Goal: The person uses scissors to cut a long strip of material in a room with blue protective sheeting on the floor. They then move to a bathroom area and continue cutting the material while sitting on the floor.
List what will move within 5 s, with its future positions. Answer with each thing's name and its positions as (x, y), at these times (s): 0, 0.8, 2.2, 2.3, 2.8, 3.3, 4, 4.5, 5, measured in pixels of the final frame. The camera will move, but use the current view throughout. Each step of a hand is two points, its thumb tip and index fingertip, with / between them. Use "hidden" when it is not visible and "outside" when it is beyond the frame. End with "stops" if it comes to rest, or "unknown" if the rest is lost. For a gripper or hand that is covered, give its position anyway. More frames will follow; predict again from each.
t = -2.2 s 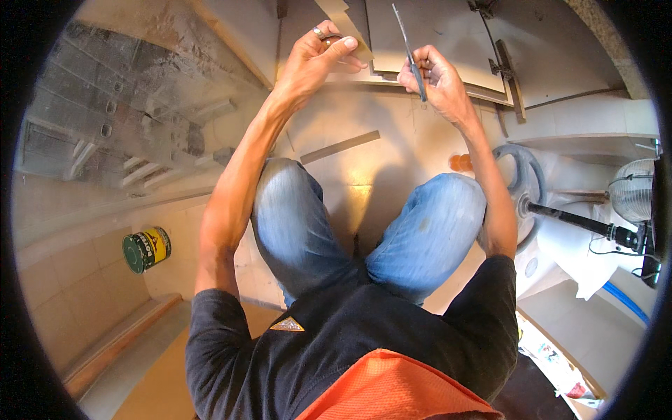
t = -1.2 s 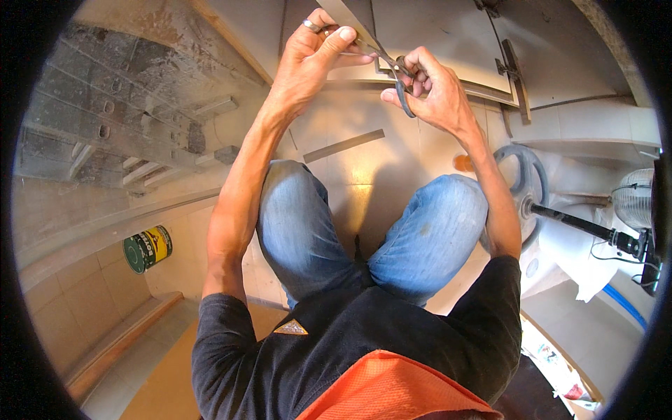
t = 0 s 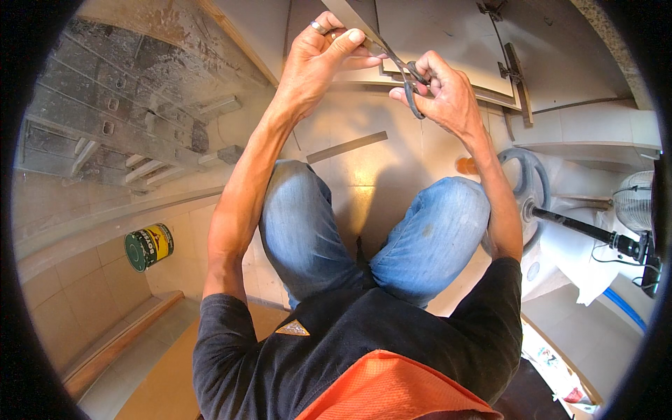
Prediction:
left hand: (361, 35)/(356, 36) (364, 37)/(356, 37) (370, 41)/(363, 44) (369, 40)/(362, 44) (372, 42)/(367, 44) (375, 44)/(370, 47) (376, 47)/(374, 45) (375, 46)/(371, 45) (374, 48)/(370, 37)
right hand: (392, 94)/(421, 81) (395, 98)/(423, 81) (401, 94)/(430, 86) (400, 95)/(428, 85) (400, 94)/(431, 85) (400, 94)/(430, 84) (397, 94)/(428, 84) (406, 91)/(438, 78) (406, 95)/(438, 80)

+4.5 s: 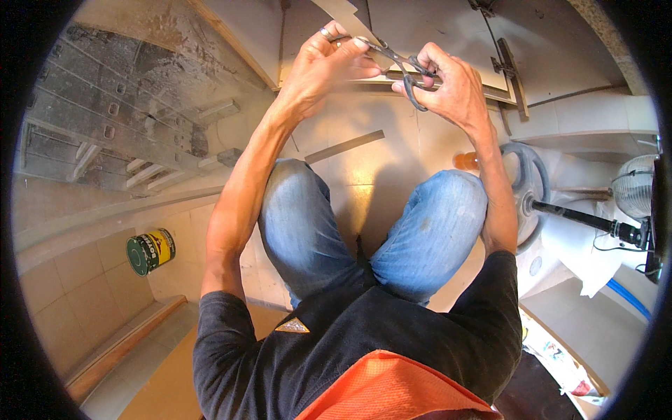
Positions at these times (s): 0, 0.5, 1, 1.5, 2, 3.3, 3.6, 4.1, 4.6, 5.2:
dark-handled scissors: (400, 61) (402, 62) (405, 67) (405, 68) (416, 66) (410, 75) stops
notched grey-brown laminate strip: (350, 21) (348, 22) (353, 28) (353, 29) (365, 31) (360, 37) stops
left hand: (366, 44)/(362, 43) (365, 46)/(361, 36) (369, 49)/(362, 46) (370, 49)/(357, 50) (382, 54)/(377, 52) (371, 54)/(365, 52) (373, 55)/(366, 54) (374, 57)/(368, 54) (379, 60)/(376, 53) (379, 58)/(374, 52)
right hand: (399, 86)/(430, 73) (398, 90)/(430, 75) (398, 96)/(426, 77) (395, 98)/(425, 80) (404, 87)/(434, 78) (403, 101)/(437, 89) (402, 100)/(436, 88) stops

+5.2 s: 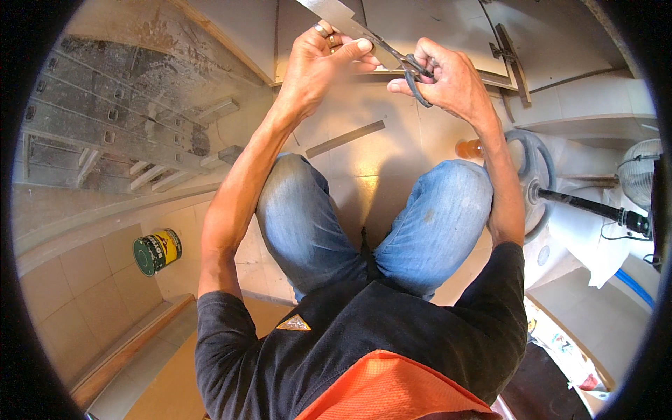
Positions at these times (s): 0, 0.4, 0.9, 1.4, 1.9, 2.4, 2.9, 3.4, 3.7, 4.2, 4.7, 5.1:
notched grey-brown laminate strip: (349, 24) (351, 25) (356, 29) (357, 30) (358, 30) (358, 30) (356, 22) (356, 25) stops

